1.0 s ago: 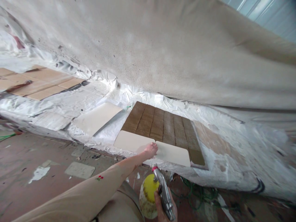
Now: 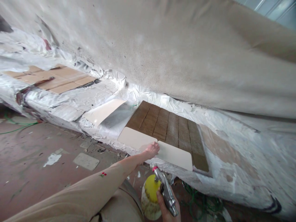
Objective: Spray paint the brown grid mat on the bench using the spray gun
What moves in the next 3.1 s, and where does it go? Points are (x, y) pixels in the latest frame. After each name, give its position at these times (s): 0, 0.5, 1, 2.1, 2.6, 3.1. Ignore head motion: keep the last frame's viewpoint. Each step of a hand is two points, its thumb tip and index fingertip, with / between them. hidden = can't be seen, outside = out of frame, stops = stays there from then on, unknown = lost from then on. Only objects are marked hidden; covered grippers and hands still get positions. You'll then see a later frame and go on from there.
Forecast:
spray gun with yellow-capped bottle: (158, 192) (158, 191) (162, 191) (164, 193) (165, 190) (166, 187)
right hand: (160, 193)/(159, 189) (158, 189)/(158, 186) (162, 189)/(161, 185) (164, 192)/(165, 190) unknown

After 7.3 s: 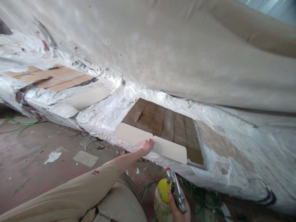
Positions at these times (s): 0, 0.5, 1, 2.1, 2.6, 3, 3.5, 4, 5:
spray gun with yellow-capped bottle: (169, 194) (172, 196) (169, 195) (161, 186) (158, 184) (149, 182) (144, 179) (143, 178) (152, 184)
right hand: (171, 190)/(170, 189) (174, 192)/(173, 191) (172, 191)/(171, 188) (163, 183)/(163, 182) (159, 182)/(161, 180) (151, 179)/(154, 178) (144, 176)/(148, 176) (143, 175)/(147, 173) (153, 181)/(156, 179)

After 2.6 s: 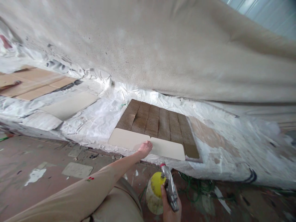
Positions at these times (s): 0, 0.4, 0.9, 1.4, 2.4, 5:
spray gun with yellow-capped bottle: (162, 188) (154, 188) (147, 186) (146, 185) (156, 189) (136, 153)
right hand: (163, 186)/(164, 183) (155, 185)/(157, 182) (148, 184)/(151, 181) (146, 183)/(149, 178) (158, 186)/(159, 183) (135, 154)/(135, 156)

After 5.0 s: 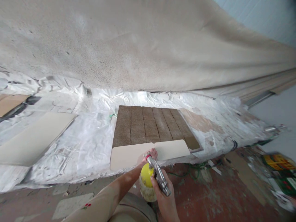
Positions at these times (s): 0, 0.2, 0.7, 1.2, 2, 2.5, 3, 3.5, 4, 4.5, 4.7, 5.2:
spray gun with yellow-capped bottle: (153, 176) (159, 177) (191, 175) (208, 174) (197, 168) (186, 166) (183, 167) (184, 170) (187, 171) (185, 161) (183, 156) (181, 149)
right hand: (153, 178)/(153, 179) (159, 177)/(158, 177) (193, 177)/(189, 175) (210, 177)/(206, 171) (199, 170)/(197, 168) (187, 167)/(186, 168) (185, 169)/(183, 169) (185, 170)/(183, 170) (187, 171)/(186, 171) (186, 162)/(185, 161) (185, 157)/(184, 156) (182, 149)/(181, 150)

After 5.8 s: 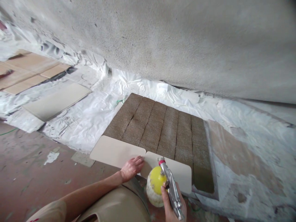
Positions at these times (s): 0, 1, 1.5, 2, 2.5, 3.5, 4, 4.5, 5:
spray gun with yellow-capped bottle: (164, 185) (172, 182) (187, 177) (215, 196) (269, 188) (253, 174) stops
cream rounded masking card: (118, 154) (118, 154) (118, 154) (118, 154) (118, 154) (118, 154) (117, 155) (107, 167) outside
cream rounded masking card: (167, 172) (167, 172) (167, 172) (167, 172) (167, 172) (167, 172) (167, 173) (172, 180) (160, 176)
left hand: (141, 167)/(144, 164) (140, 166)/(143, 165) (138, 165)/(143, 165) (135, 165)/(140, 164) (123, 172)/(122, 172) (121, 166)/(122, 168) (122, 169)/(117, 172) (114, 185)/(111, 179) outside
right hand: (163, 187)/(164, 187) (171, 184)/(172, 182) (185, 180)/(183, 177) (215, 197)/(211, 193) (268, 182)/(263, 179) (244, 175)/(250, 178) (189, 189)/(188, 189) (193, 201)/(188, 192) (176, 205)/(175, 195)

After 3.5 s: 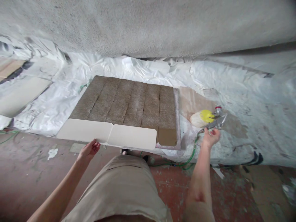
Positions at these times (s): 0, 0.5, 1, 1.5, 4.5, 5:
cream rounded masking card: (85, 131) (86, 132) (75, 140) (52, 181) hidden hidden
cream rounded masking card: (132, 136) (133, 137) (134, 140) (121, 138) hidden hidden
left hand: (96, 141)/(96, 142) (95, 143)/(91, 145) (86, 154)/(84, 150) (69, 188)/(64, 186) unknown
right hand: (205, 126)/(211, 128) (154, 146)/(157, 148) (154, 153)/(154, 149) (139, 157)/(140, 152) unknown

